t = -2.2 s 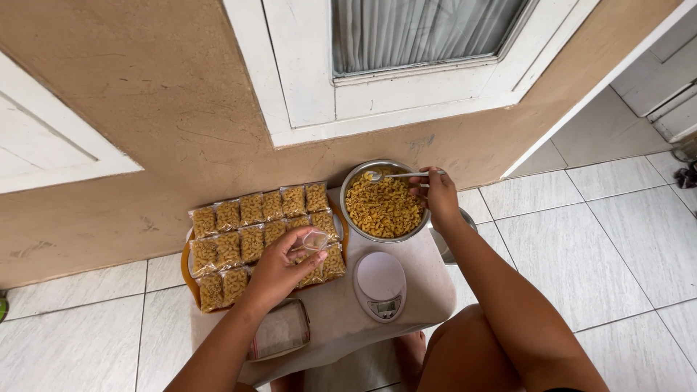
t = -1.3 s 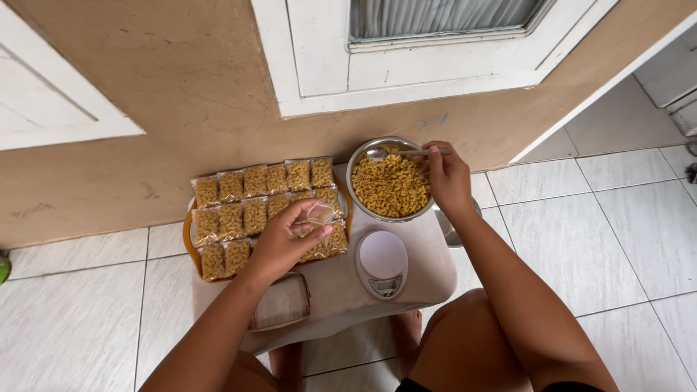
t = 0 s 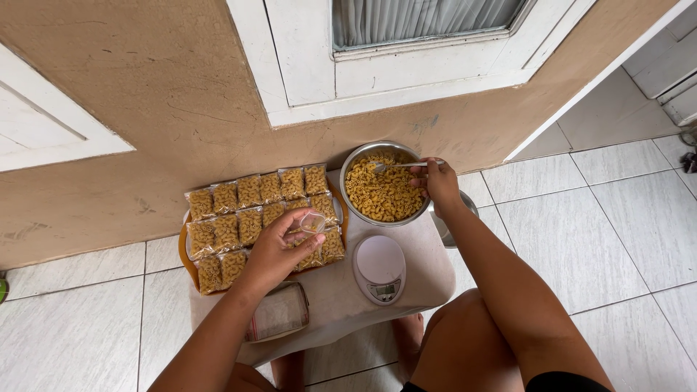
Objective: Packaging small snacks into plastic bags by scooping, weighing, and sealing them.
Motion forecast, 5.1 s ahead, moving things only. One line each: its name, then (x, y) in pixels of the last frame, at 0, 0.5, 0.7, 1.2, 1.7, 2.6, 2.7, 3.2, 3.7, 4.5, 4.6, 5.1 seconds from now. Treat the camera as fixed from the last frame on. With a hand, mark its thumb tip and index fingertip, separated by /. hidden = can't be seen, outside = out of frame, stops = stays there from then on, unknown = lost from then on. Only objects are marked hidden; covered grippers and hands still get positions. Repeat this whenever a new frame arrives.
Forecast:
long metal spoon: (406, 166) (377, 179) (368, 192) (403, 167) (403, 170) (400, 171) (402, 164) (401, 167) (401, 170) (386, 167) (377, 175) (394, 160)
right hand: (434, 161)/(421, 162) (420, 162)/(402, 168) (404, 180)/(388, 183) (421, 164)/(413, 165) (423, 168)/(414, 169) (422, 165)/(412, 166) (423, 166)/(412, 165) (425, 164)/(414, 166) (426, 165)/(415, 167) (426, 153)/(406, 158) (420, 158)/(399, 165) (421, 154)/(406, 155)

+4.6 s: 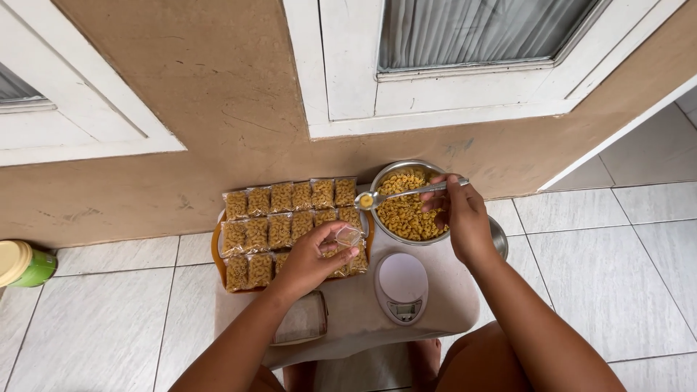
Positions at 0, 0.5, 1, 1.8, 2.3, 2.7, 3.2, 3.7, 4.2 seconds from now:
long metal spoon: (411, 192) (428, 178) (433, 189) (426, 178) (401, 205) (455, 160) (443, 183) (433, 187) (433, 186)
small clear plastic bag: (344, 240) (340, 237) (340, 238) (342, 239) (343, 234) (342, 229) (358, 234) (343, 232) (334, 243)
left hand: (355, 253)/(350, 226) (354, 253)/(349, 225) (352, 253)/(346, 225) (355, 254)/(351, 226) (357, 248)/(350, 221) (357, 243)/(348, 218) (375, 254)/(366, 219) (359, 248)/(349, 217) (348, 257)/(341, 228)
right hand: (455, 178)/(433, 183) (456, 174)/(441, 175) (457, 187)/(445, 187) (465, 175)/(445, 177) (441, 202)/(420, 200) (508, 168)/(484, 164) (477, 188)/(461, 184) (455, 187)/(447, 187) (459, 186)/(449, 186)

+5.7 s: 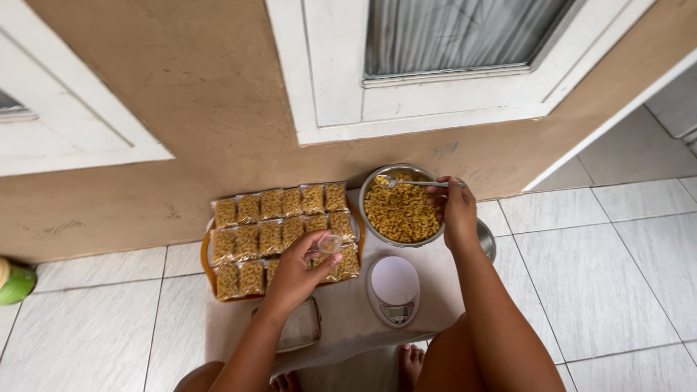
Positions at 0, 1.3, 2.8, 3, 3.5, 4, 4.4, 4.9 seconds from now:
long metal spoon: (421, 183) (413, 193) (397, 198) (377, 221) (423, 187) (416, 191) (417, 194) (423, 190)
right hand: (455, 183)/(439, 182) (435, 193)/(425, 191) (440, 192)/(421, 193) (415, 211)/(399, 214) (445, 185)/(434, 186) (439, 191)/(429, 190) (440, 193)/(429, 192) (448, 191)/(436, 191)

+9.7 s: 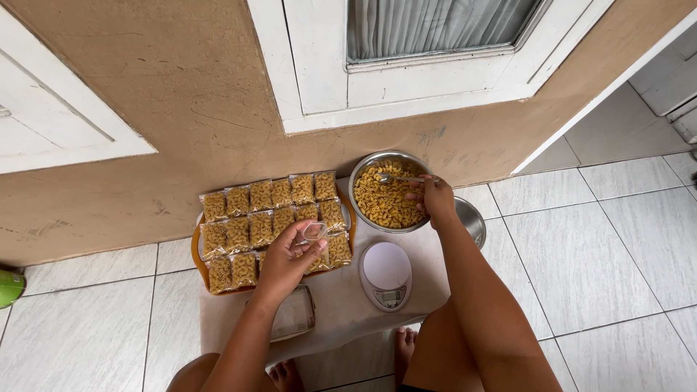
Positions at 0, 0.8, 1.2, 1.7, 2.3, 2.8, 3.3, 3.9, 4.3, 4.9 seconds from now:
long metal spoon: (408, 180) (382, 190) (377, 191) (407, 177) (404, 181) (403, 179) (409, 177) (383, 192) (382, 188) (397, 180)
right hand: (430, 178)/(420, 178) (422, 177)/(403, 182) (413, 186)/(396, 184) (427, 172)/(419, 174) (428, 178)/(417, 179) (426, 178)/(416, 178) (433, 177)/(421, 176) (422, 178)/(402, 183) (419, 183)/(401, 183) (411, 179)/(402, 184)

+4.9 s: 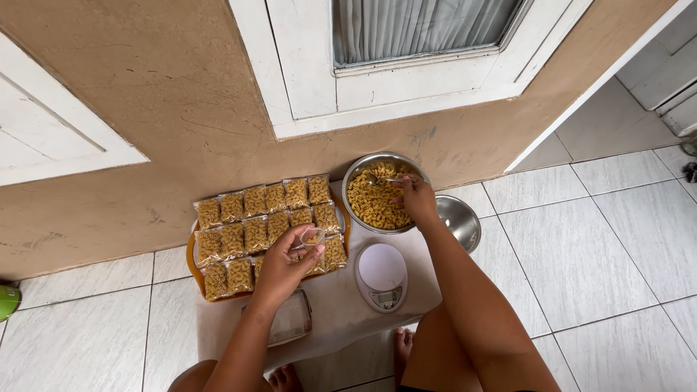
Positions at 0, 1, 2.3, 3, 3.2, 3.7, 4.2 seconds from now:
long metal spoon: (390, 180) (399, 180) (360, 207) (394, 181) (396, 179) (400, 179) (394, 175)
right hand: (403, 178)/(395, 184) (422, 177)/(412, 177) (395, 195)/(378, 198) (412, 176)/(403, 178) (417, 176)/(407, 176) (425, 175)/(414, 176) (430, 165)/(412, 168)

